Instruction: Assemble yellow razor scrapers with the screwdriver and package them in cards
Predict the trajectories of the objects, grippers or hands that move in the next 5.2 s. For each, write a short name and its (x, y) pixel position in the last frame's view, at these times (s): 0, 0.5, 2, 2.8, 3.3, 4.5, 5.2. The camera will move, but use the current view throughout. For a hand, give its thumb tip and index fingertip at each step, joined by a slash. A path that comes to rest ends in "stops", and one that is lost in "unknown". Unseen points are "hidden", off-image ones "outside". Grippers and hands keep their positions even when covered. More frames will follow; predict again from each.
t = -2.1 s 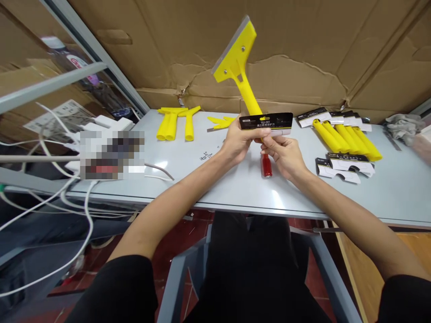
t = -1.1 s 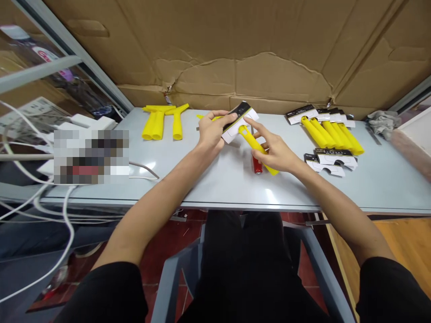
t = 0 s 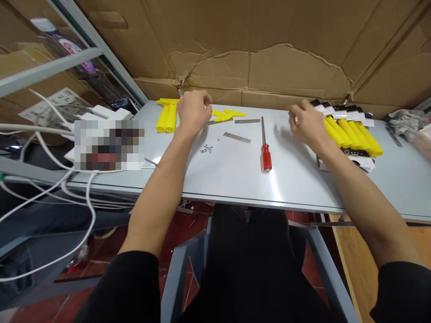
yellow T-shaped scraper handle: hidden hidden (255, 97) (251, 94) (249, 96) (246, 93) (235, 88)
steel razor blade: (237, 137) (236, 137) (299, 80) (281, 76) (301, 46) (275, 68) (285, 29)
left hand: (214, 109)/(213, 104) (216, 108)/(209, 111) (255, 109)/(246, 85) (251, 102)/(244, 86) (250, 105)/(246, 90) (244, 102)/(243, 89) (233, 103)/(229, 83)
right hand: (292, 116)/(288, 109) (248, 138)/(243, 139) (293, 72)/(297, 69) (277, 69)/(285, 75) (289, 46)/(296, 53) (271, 86)/(272, 78) (270, 78)/(275, 66)

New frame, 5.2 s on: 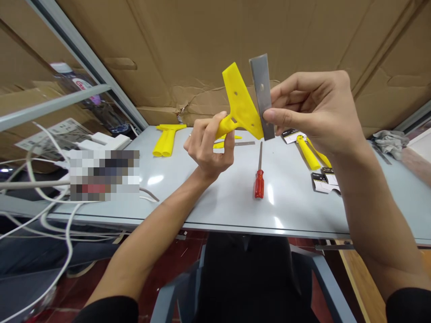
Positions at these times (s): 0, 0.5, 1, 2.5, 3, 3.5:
yellow T-shaped scraper handle: (228, 124) (231, 121) (242, 129) (232, 165) stops
steel razor blade: (263, 97) (266, 85) (286, 106) (253, 133) (250, 137) (249, 139)
left hand: (228, 133)/(224, 114) (231, 132)/(228, 113) (240, 138)/(240, 119) (241, 121)/(241, 135) (238, 124)/(238, 134) (236, 131)/(241, 132)
right hand: (258, 119)/(262, 106) (273, 101)/(265, 84) (281, 115)/(285, 56) (243, 139)/(247, 129) (239, 141)/(239, 136) (231, 138)/(244, 137)

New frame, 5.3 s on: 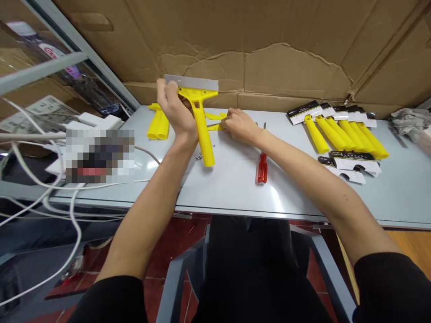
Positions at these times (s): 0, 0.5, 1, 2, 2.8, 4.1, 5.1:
yellow T-shaped scraper handle: (201, 124) (216, 133) (237, 158) (243, 164) (243, 157) (235, 138) (206, 116)
steel razor blade: (192, 83) (217, 93) (255, 122) hidden (269, 113) (257, 98) (251, 106)
flat yellow clamp plate: (218, 127) (243, 117) (287, 123) (266, 139) (270, 124) (253, 104) (227, 99)
left hand: (171, 81)/(172, 92) (195, 76)/(196, 102) (248, 108)/(238, 123) (261, 109)/(255, 137) (279, 133)/(271, 132) (258, 112)/(254, 112) (233, 111)/(221, 103)
right hand: (231, 126)/(228, 130) (248, 118)/(243, 115) (284, 123)/(285, 97) (261, 142)/(254, 128) (272, 128)/(275, 122) (282, 111)/(269, 123) (220, 157)/(217, 161)

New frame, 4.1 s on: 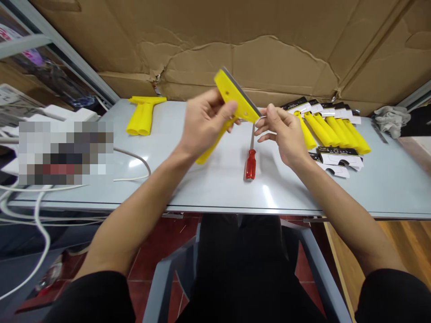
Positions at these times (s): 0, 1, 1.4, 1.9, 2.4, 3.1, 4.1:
yellow T-shaped scraper handle: (219, 133) (190, 111) (187, 119) (188, 118) (198, 110) (205, 129) (194, 124)
steel razor blade: (241, 91) (237, 100) (237, 103) (223, 86) (203, 63) (258, 124) (244, 109)
flat yellow clamp plate: (237, 97) (212, 93) (230, 105) (223, 99) (201, 72) (251, 125) (240, 114)
red-handled screwdriver: (252, 154) (252, 154) (266, 158) (292, 149) stops
small silver screw: hidden hidden hidden hidden hidden (275, 106) (243, 123)
left hand: (241, 106)/(239, 106) (219, 105)/(206, 97) (223, 118)/(225, 117) (221, 102)/(212, 104) (195, 80)/(190, 93) (243, 132)/(245, 130) (232, 125)/(238, 120)
right hand: (267, 105)/(256, 118) (207, 154)/(205, 158) (241, 149)/(238, 152) (238, 158)/(236, 161) (214, 178)/(203, 174) (277, 104)/(273, 100) (252, 138)/(241, 125)

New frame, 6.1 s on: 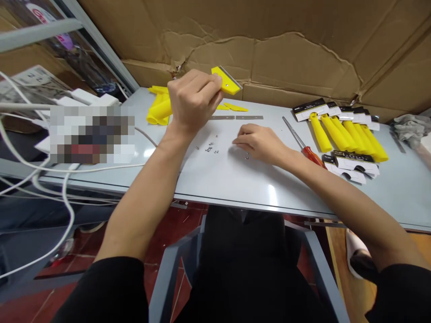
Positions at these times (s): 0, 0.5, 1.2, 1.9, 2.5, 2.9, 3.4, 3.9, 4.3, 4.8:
yellow T-shaped scraper handle: (189, 99) (189, 100) (233, 131) (232, 132) (228, 130) (227, 130) (226, 122) (222, 109) (226, 116) (246, 136)
steel razor blade: (231, 77) (230, 80) hidden hidden hidden hidden (274, 119) (234, 59) (234, 68) (264, 96)
flat yellow clamp plate: (226, 82) (225, 84) (277, 141) (275, 140) (271, 132) (270, 130) (268, 120) (231, 68) (231, 77) (261, 103)
small silver screw: (229, 86) (227, 87) (277, 148) (276, 148) (273, 140) (272, 134) (270, 129) (242, 82) (243, 88) (270, 114)
small silver screw: hidden hidden (273, 125) (270, 127) (269, 123) (258, 109) (241, 90) (222, 66) (221, 73) (252, 98)
tiny metal nut: hidden hidden hidden hidden hidden hidden hidden (243, 155) (243, 156) (281, 118)
left hand: (212, 88)/(218, 88) (216, 87)/(221, 92) (264, 144)/(271, 145) (268, 142)/(263, 144) (262, 141)/(263, 141) (260, 141)/(268, 142) (252, 129)/(265, 126) (232, 78)/(223, 81) (225, 78)/(227, 88) (268, 102)/(246, 111)
right hand: (238, 143)/(233, 145) (214, 149)/(220, 154) (277, 126)/(272, 124) (274, 127)/(271, 126) (274, 128)/(266, 125) (275, 131)/(264, 122) (290, 125)/(278, 125) (246, 154)/(242, 156) (248, 155)/(246, 157) (280, 115)/(277, 117)

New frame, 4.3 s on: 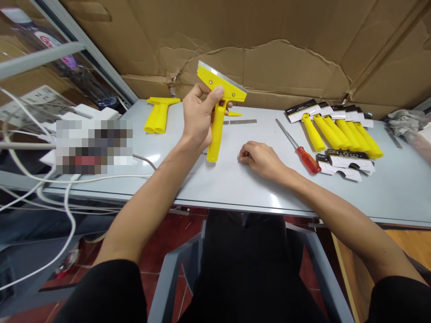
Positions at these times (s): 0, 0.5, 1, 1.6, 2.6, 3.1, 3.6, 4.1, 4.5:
yellow T-shaped scraper handle: (218, 121) (238, 140) (238, 142) (239, 145) (227, 136) (232, 155) (222, 138) stops
steel razor blade: (223, 76) (252, 101) (253, 102) (259, 102) (239, 90) (254, 121) (260, 133) (265, 144) (267, 146)
flat yellow clamp plate: (221, 84) (249, 108) (251, 109) (255, 108) (236, 98) (250, 126) (254, 127) (259, 143) (260, 146)
red-handled screwdriver: (300, 150) (300, 150) (300, 150) (300, 150) (300, 150) (300, 150) (300, 150) (304, 150) (323, 93)
small silver screw: (233, 94) (259, 118) (260, 119) hidden hidden hidden hidden hidden hidden
small silver screw: (211, 82) (241, 103) (241, 104) (249, 109) (224, 97) hidden hidden hidden hidden
tiny metal nut: (238, 160) (270, 121) (265, 125) (265, 126) (242, 162) (272, 134) hidden hidden hidden
left hand: (213, 86)/(219, 95) (256, 106)/(237, 116) (259, 104)/(238, 117) (269, 115)/(245, 123) (259, 110)/(235, 108) (263, 135)/(247, 128) (258, 130)/(246, 131) (254, 147)/(247, 151) (250, 143)/(252, 149)
right hand: (243, 158)/(242, 161) (268, 118)/(267, 119) (265, 126)/(265, 122) (262, 131)/(270, 128) (244, 164)/(243, 161) (270, 138)/(271, 136) (276, 139)/(276, 141) (297, 139)/(287, 132) (316, 100)/(317, 75)

